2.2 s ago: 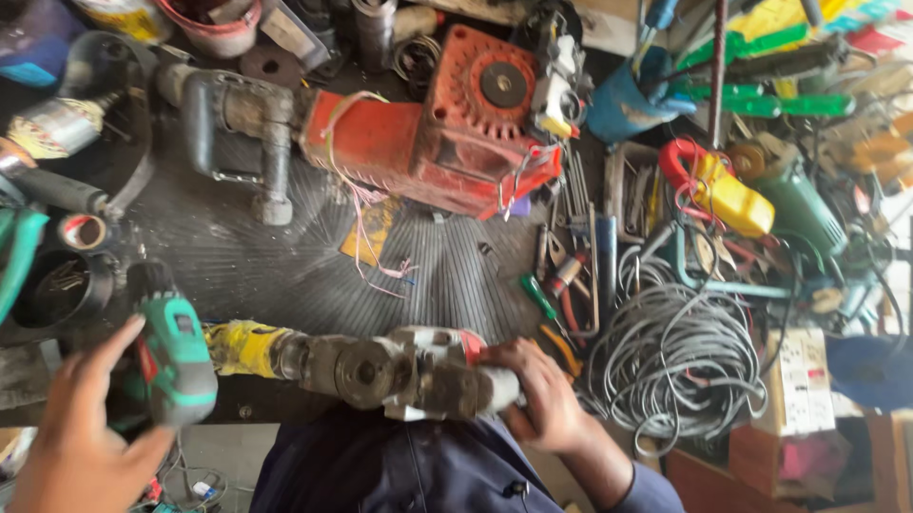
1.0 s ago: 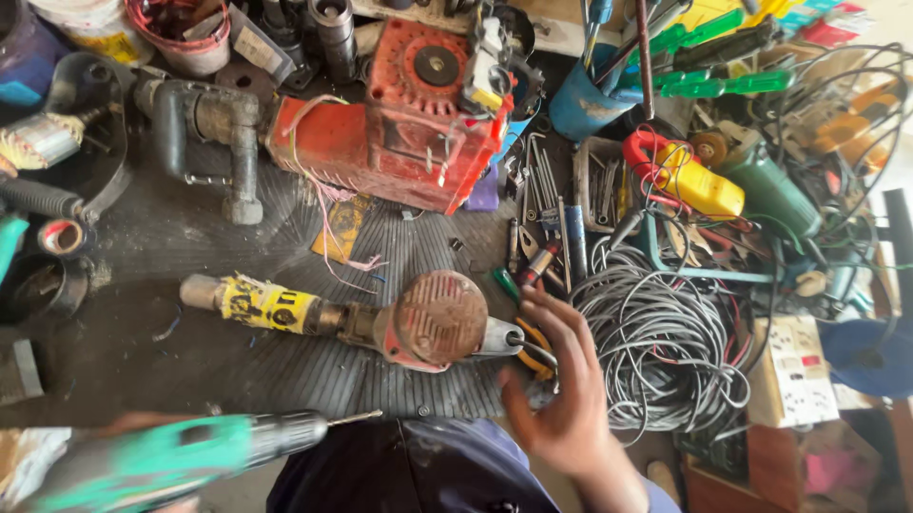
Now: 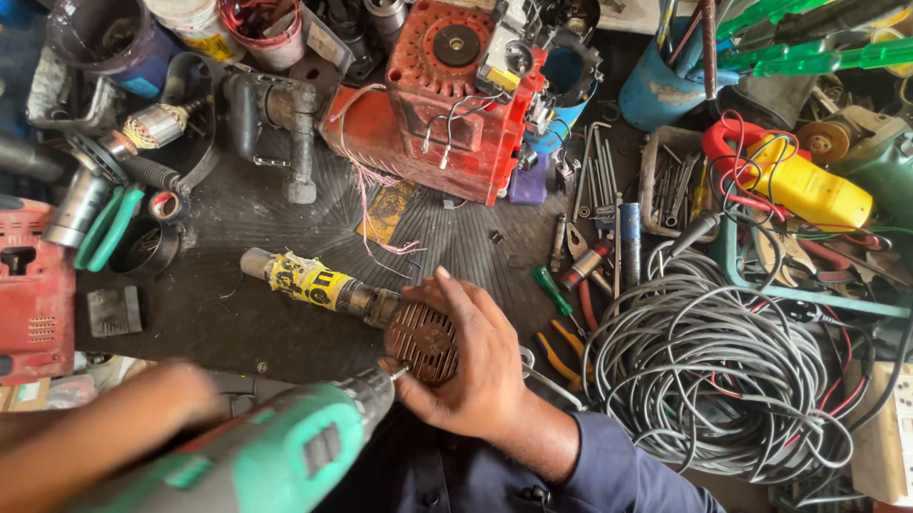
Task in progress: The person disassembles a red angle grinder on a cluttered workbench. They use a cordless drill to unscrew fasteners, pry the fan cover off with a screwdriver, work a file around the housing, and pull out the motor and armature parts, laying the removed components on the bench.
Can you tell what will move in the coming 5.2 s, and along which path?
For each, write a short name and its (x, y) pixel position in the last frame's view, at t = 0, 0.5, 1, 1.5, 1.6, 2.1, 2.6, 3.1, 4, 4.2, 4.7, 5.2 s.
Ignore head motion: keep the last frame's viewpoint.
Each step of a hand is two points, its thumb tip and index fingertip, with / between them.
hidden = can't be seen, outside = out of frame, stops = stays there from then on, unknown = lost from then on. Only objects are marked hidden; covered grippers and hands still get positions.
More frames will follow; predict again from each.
green cordless drill: (292, 449) (347, 451) (344, 453) (357, 459) (341, 458) (269, 444) (322, 370) (339, 344) (111, 344) (211, 344) (209, 306) (209, 306)
red power tool with yellow-taped barrel: (392, 313) (387, 300) (384, 303) (378, 311) (385, 313) (387, 324) (417, 288) (434, 281) (378, 327) (352, 333) (307, 321) (369, 313)
round dark vented fan cover: (424, 342) (422, 332) (416, 333) (410, 353) (408, 360) (423, 355) (447, 327) (455, 324) (419, 334) (401, 337) (346, 333) (281, 316)
left hand: (213, 470)/(273, 365) (260, 481)/(327, 390) (260, 494)/(325, 402) (263, 495)/(317, 388) (253, 510)/(319, 412) (270, 475)/(347, 362) (330, 387)/(397, 278) (347, 360)/(413, 251) (187, 384)/(152, 279) (196, 388)/(145, 313) (273, 370)/(250, 300) (404, 378)/(397, 292)
right hand: (390, 364)/(442, 272) (382, 365)/(434, 265) (390, 361)/(424, 267) (390, 389)/(394, 349) (388, 399)/(398, 368) (463, 328)/(456, 316) (442, 304)/(448, 270) (440, 299)/(448, 282) (419, 390)/(467, 262) (393, 389)/(420, 285) (342, 398)/(381, 275) (304, 377)/(341, 241)

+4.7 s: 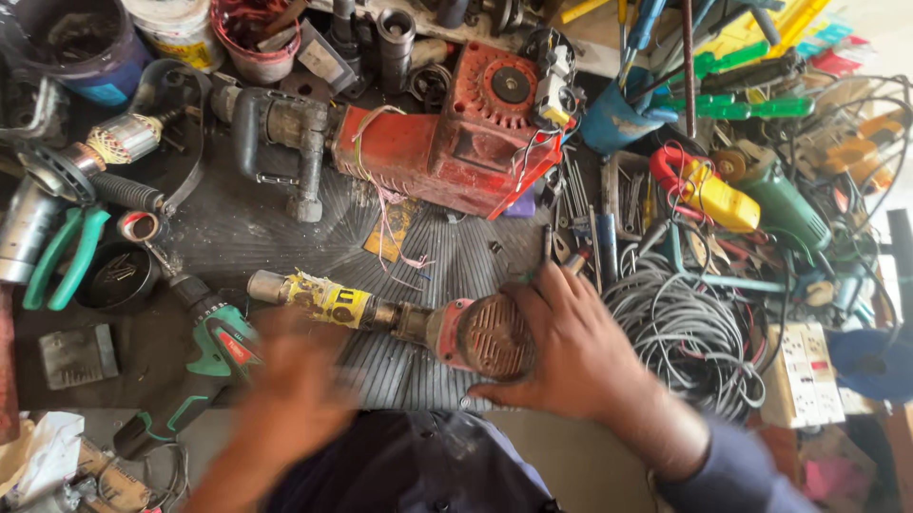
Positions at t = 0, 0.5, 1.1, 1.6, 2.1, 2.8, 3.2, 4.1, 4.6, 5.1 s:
red power tool with yellow-taped barrel: (449, 331) (460, 321) (478, 358) (481, 322) stops
round dark vented fan cover: (496, 336) (502, 322) (530, 292) (543, 282) (522, 277) (523, 250) stops
left hand: (356, 387)/(342, 319) (498, 375)/(495, 300) (468, 420)/(520, 334) (531, 246)/(547, 232) (513, 239)/(503, 237) (375, 194)/(371, 191) (434, 223)/(391, 192) (528, 504)/(538, 488) (323, 276)/(330, 252) (547, 436)/(554, 405)
right hand: (483, 395)/(514, 285) (510, 372)/(531, 257) (530, 278)/(522, 261) (543, 227)/(544, 219) (530, 280)/(520, 268) (540, 241)/(542, 230) (527, 242)/(539, 229) outside outside (617, 365)/(637, 311)

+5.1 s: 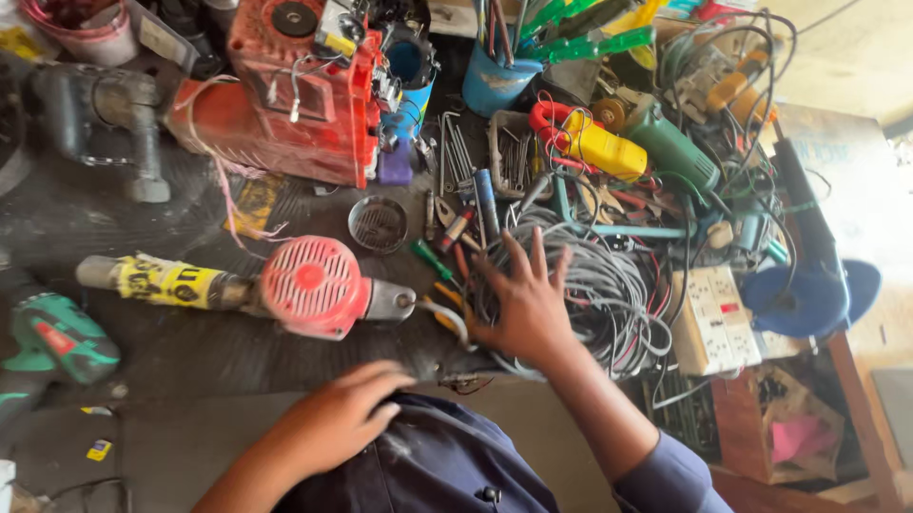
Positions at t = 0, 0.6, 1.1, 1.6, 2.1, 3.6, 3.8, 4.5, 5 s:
red power tool with yellow-taped barrel: (300, 291) (300, 291) (300, 291) (300, 291) (300, 291) (293, 300) (290, 297) (292, 298) (320, 272)
long screwdriver with green handle and yellow shaft: hidden hidden hidden hidden hidden (296, 459) (289, 460) (283, 466) (282, 471)
small green-handled screwdriver: (434, 262) (416, 255) (426, 289) (439, 334) (459, 312) stops
left hand: (388, 405)/(400, 371) (471, 275)/(464, 256) (465, 313)/(461, 304) (449, 353)/(439, 303) (446, 355)/(447, 328) outside/(267, 499) outside/(261, 499) outside/(252, 506) (293, 500)/(271, 493)
right hand: (469, 320)/(482, 259) (539, 293)/(553, 246) (529, 295)/(547, 242) (523, 224)/(536, 215) (659, 107)/(645, 97) (310, 331)/(275, 280) (303, 326)/(271, 282) (306, 331)/(277, 290) (325, 400)/(320, 380)

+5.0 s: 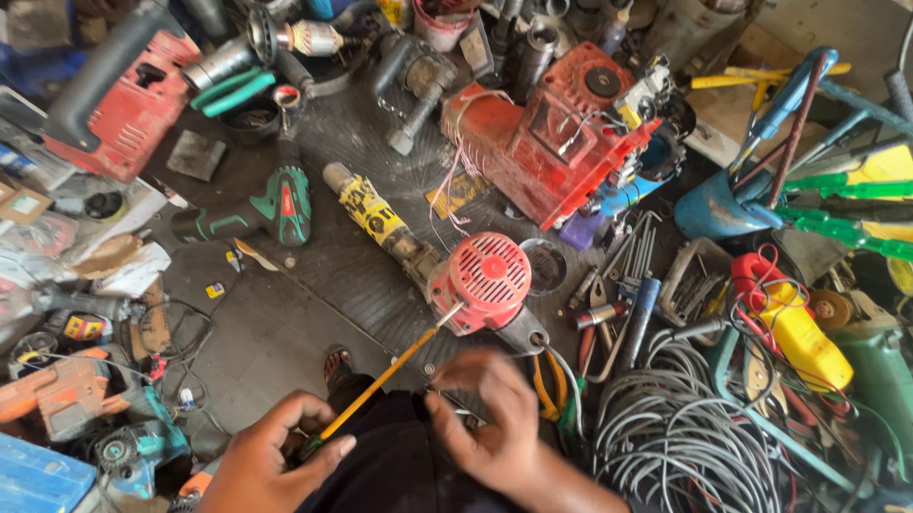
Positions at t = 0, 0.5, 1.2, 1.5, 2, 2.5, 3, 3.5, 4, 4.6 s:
long screwdriver with green handle and yellow shaft: (349, 410) (370, 409) (375, 392) (370, 398) (369, 391) (354, 410) (367, 398) (360, 368) (436, 319) (386, 376)
left hand: (344, 440)/(330, 421) (363, 437)/(357, 419) (376, 411)/(356, 418) (367, 393)/(369, 413) (358, 416)/(349, 393) (364, 424)/(342, 396) (379, 409)/(351, 396) (358, 391)/(353, 361) (454, 327)/(443, 292) (434, 368)/(422, 348)
right hand: (425, 384)/(432, 366) (423, 351)/(415, 344) (437, 339)/(425, 327) (447, 334)/(427, 316) (448, 312)/(462, 278) (444, 313)/(457, 294) (461, 331)/(447, 309) (471, 336)/(461, 311) (480, 401)/(497, 381) (466, 389)/(476, 369)

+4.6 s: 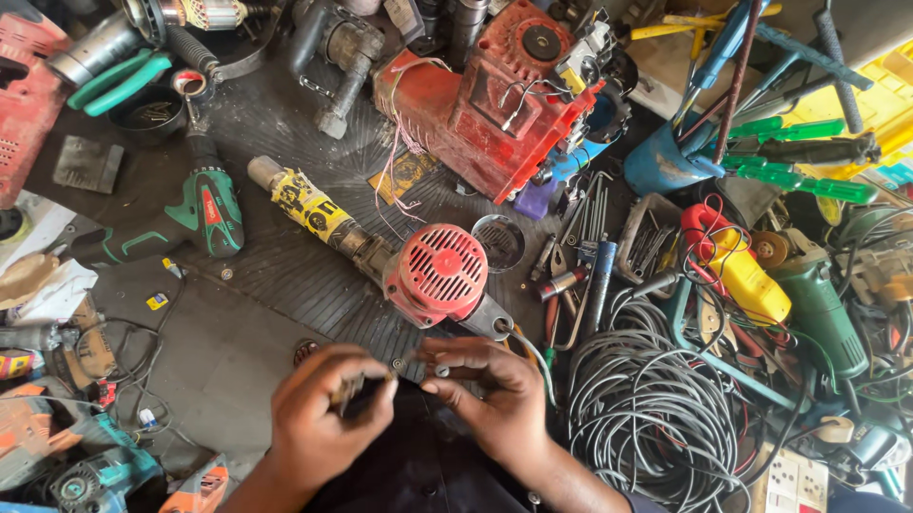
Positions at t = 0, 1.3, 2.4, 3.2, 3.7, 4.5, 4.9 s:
red power tool with yellow-taped barrel: (425, 276) (373, 274) (333, 317) (332, 301) (370, 304) (373, 312) (376, 321)
long screwdriver with green handle and yellow shaft: (347, 392) (277, 57) (380, 87) (384, 86) (400, 72) (440, 82) (592, 267)
small black brush cap: hidden (328, 318) (328, 318) (328, 318) (341, 336) (341, 347) (336, 351)
left hand: (398, 374)/(382, 357) (333, 213)/(343, 209) (380, 268)/(393, 281) (386, 297)/(414, 291) (334, 355)/(368, 345) (331, 347)/(347, 336) (317, 329)/(338, 345)
right hand: (435, 387)/(442, 366) (342, 391)/(374, 313) (322, 423)/(353, 350) (404, 246)/(418, 238) (418, 239)/(423, 218) (538, 305)/(511, 302) (642, 328)/(617, 310)

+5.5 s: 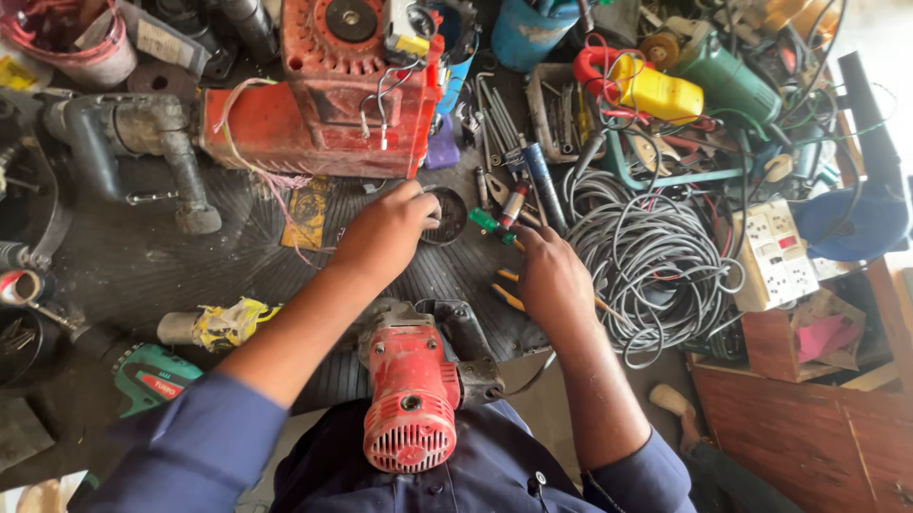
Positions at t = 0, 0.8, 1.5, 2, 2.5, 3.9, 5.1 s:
red power tool with yellow-taped barrel: (407, 363) (415, 330) (439, 303) (465, 318) (460, 309) (420, 300) (420, 300)
long screwdriver with green handle and yellow shaft: (516, 242) (565, 198) (613, 155) hidden hidden hidden hidden
dark red T-handle wrench: hidden outside outside (629, 144) (457, 156) (563, 68) (536, 136)
left hand: (429, 224)/(426, 220) (452, 357)/(441, 292) (448, 270)/(451, 246) (511, 282)/(489, 242) (510, 272)/(486, 260) (497, 241)/(497, 206) (522, 252)/(490, 202)
right hand: (531, 261)/(515, 229) (584, 172)/(571, 139) outside (771, 165)/(717, 118) (715, 269)/(718, 208) (646, 80)/(577, 103) (532, 206)/(531, 157)

